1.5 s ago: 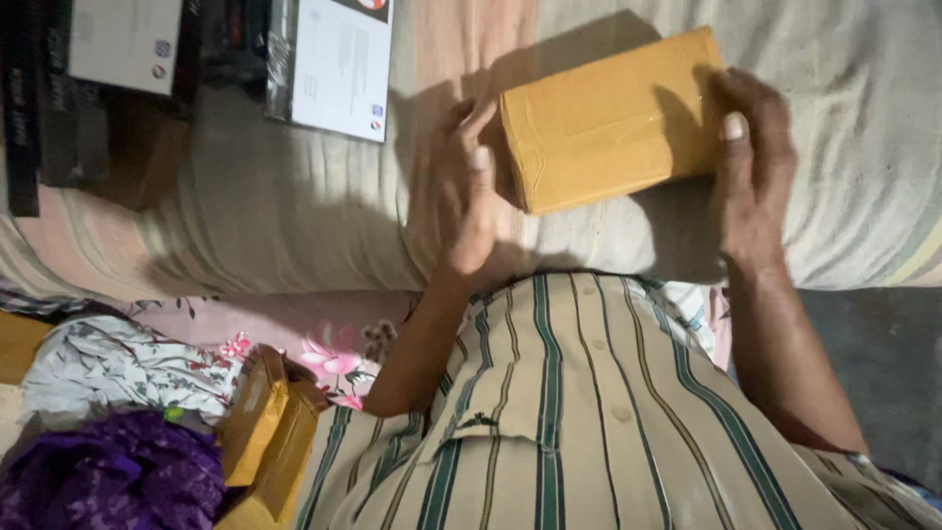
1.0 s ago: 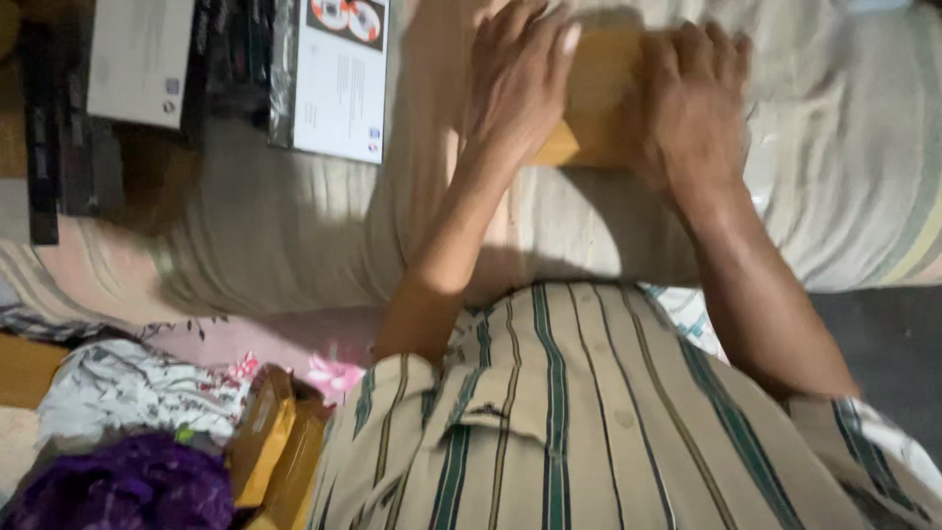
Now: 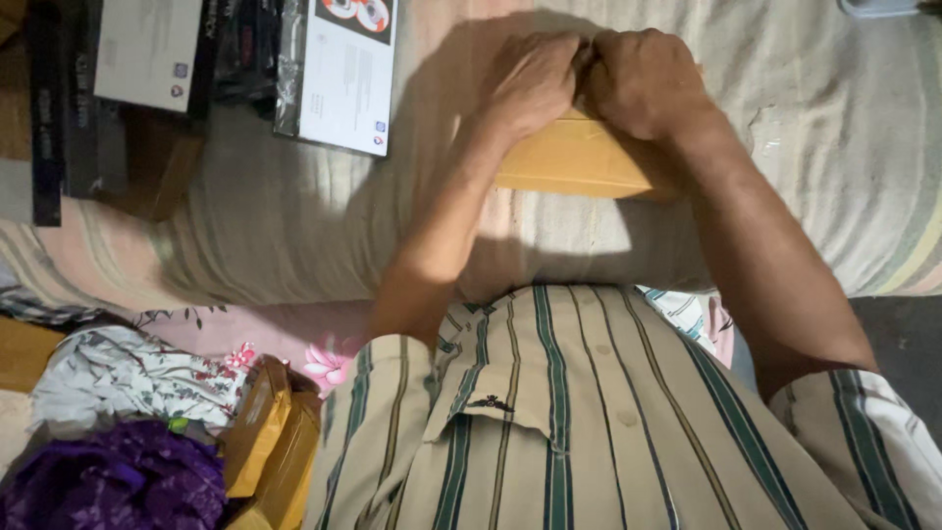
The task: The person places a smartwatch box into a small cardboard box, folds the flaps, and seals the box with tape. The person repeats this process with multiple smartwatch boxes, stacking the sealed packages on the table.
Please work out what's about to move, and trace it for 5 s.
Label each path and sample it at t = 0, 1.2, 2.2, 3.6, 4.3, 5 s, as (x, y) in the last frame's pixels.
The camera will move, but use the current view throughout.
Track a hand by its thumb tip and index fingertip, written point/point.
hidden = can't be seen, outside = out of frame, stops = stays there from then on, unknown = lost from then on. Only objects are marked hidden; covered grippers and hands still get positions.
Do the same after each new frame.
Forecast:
left hand: (574, 51)/(572, 42) (557, 200)/(553, 91) (570, 83)/(560, 70) (572, 94)/(536, 52) (553, 82)/(535, 47) (554, 83)/(534, 52)
right hand: (598, 64)/(617, 62) (570, 197)/(605, 81) (587, 96)/(602, 61) (630, 110)/(632, 57) (637, 105)/(639, 56) (639, 92)/(652, 55)

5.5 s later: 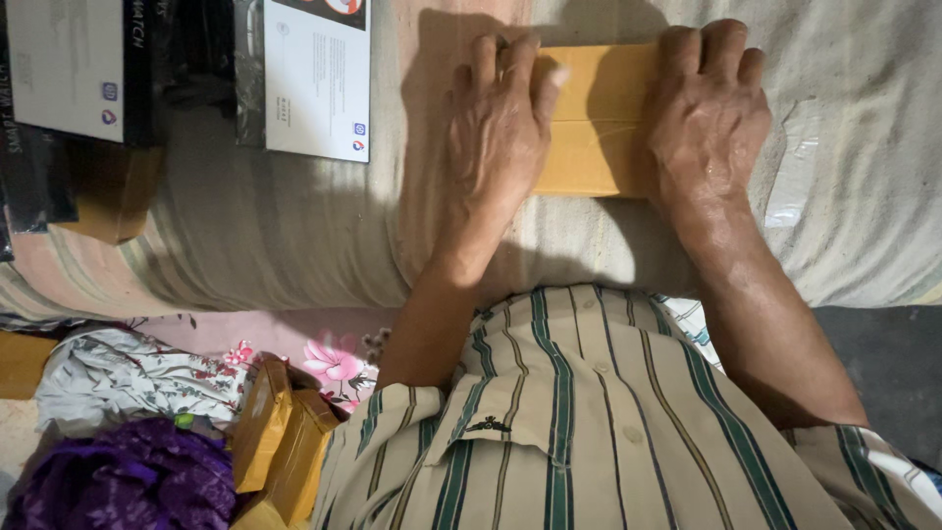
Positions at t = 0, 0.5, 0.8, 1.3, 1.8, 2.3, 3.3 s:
left hand: (563, 83)/(529, 43) (562, 72)/(528, 44) (558, 80)/(524, 49) (566, 74)/(487, 14) (538, 87)/(531, 93) (598, 57)/(571, 25) (586, 44)/(581, 28)
right hand: (651, 81)/(679, 46) (646, 84)/(674, 44) (648, 93)/(680, 46) (650, 68)/(730, 12) (722, 91)/(717, 84) (623, 69)/(659, 27) (609, 60)/(626, 54)

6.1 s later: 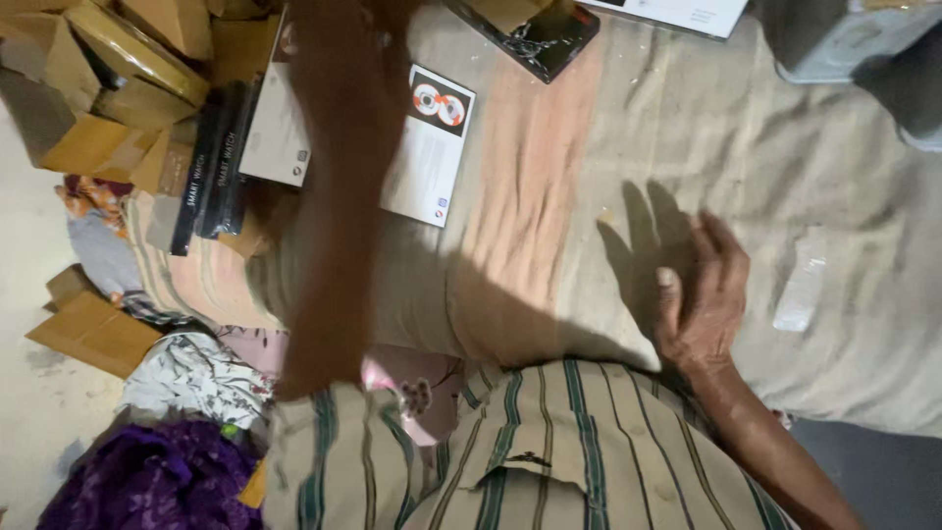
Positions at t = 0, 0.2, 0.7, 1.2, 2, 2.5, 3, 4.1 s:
yellow cardboard box: hidden (649, 215) (685, 211) (676, 205) (658, 208) (645, 214) (646, 208) (627, 251)
black Ultra smartwatch box: hidden hidden hidden hidden hidden hidden (774, 94) (692, 224)
left hand: (421, 73)/outside (559, 269)/(565, 215) (650, 268)/(607, 184) (603, 235)/(587, 196) (634, 294)/(614, 241) (627, 308)/(617, 249) (651, 297)/(653, 264) (636, 350)/(621, 337)
right hand: (666, 268)/(696, 219) (748, 267)/(775, 229) (681, 268)/(757, 220) (744, 252)/(763, 180) (671, 269)/(664, 224) unknown

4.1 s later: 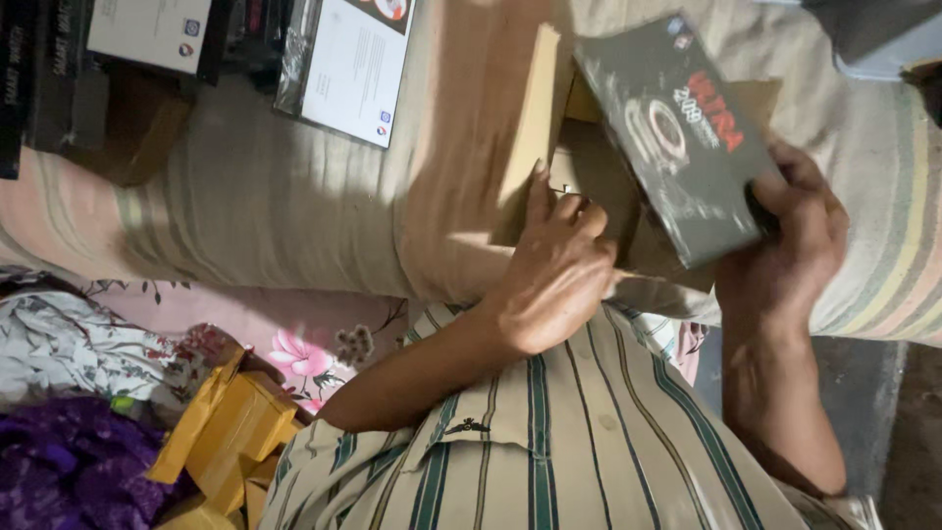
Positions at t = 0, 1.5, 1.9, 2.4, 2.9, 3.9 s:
yellow cardboard box: (603, 169) (612, 175) (610, 160) (604, 159) (606, 145) (598, 138)
black Ultra smartwatch box: (677, 135) (592, 188) (584, 167) (584, 169) (599, 141) hidden
left hand: (609, 274)/(594, 262) (619, 300)/(597, 281) (599, 291)/(595, 265) (582, 278)/(587, 247) (595, 212)/(591, 146) (550, 174)/(531, 125)
right hand: (774, 190)/(757, 137) (604, 267)/(631, 222) (589, 240)/(624, 217) (620, 238)/(628, 210) (692, 200)/(674, 195) (616, 219)/(616, 188)

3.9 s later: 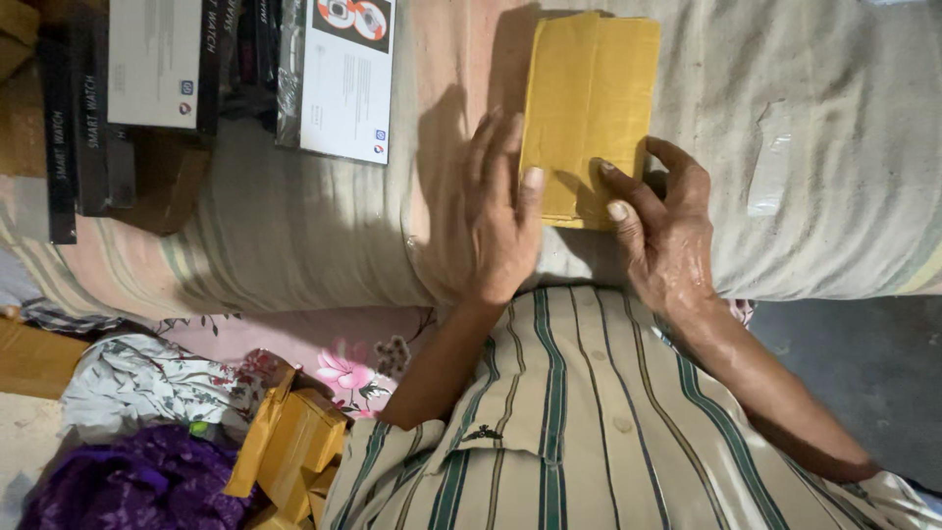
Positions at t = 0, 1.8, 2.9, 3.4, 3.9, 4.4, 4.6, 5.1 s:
piece of brown tape: hidden hidden outside (736, 52) (592, 109) (583, 118) (582, 120) hidden
left hand: (537, 166)/(512, 120) (722, 27)/outside outside (615, 181)/(573, 119) (630, 227)/(575, 152) (624, 229)/(572, 151) (620, 233)/(560, 125) (603, 241)/(554, 122)
right hand: (611, 201)/(611, 170) outside outside (759, 41)/(792, 1) (616, 96)/(631, 76) (606, 111)/(626, 87) (607, 111)/(630, 81) (574, 166)/(599, 104)

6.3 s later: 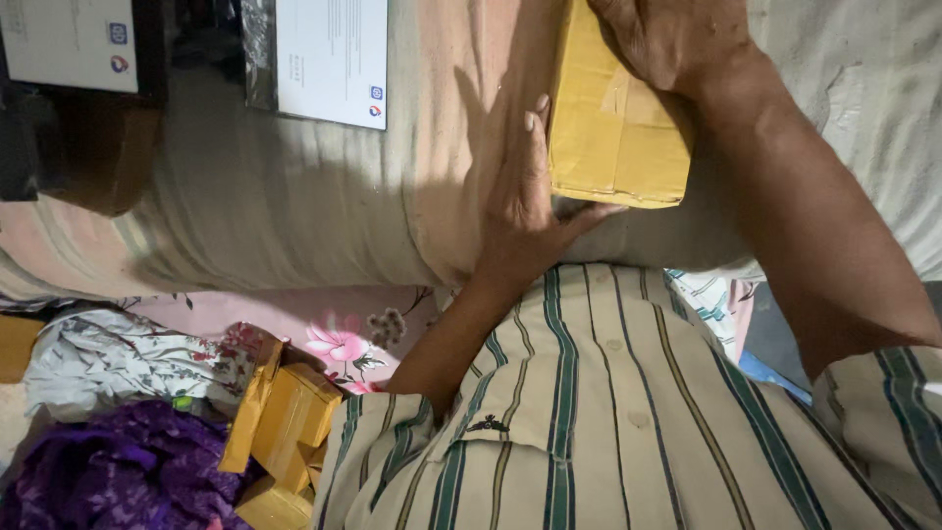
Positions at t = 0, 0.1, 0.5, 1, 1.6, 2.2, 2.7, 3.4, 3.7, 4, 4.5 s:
yellow cardboard box: (621, 91) (618, 90) (631, 81) (626, 48) (653, 67) (655, 17) (640, 13) (638, 11) (631, 16) (623, 26) (645, 28)
piece of brown tape: (633, 97) (633, 97) (633, 97) (637, 67) hidden hidden hidden hidden hidden hidden hidden
left hand: (617, 208)/(525, 114) (615, 210)/(525, 115) (612, 214)/(541, 114) outside (591, 32)/outside (452, 53)/outside outside outside outside outside outside

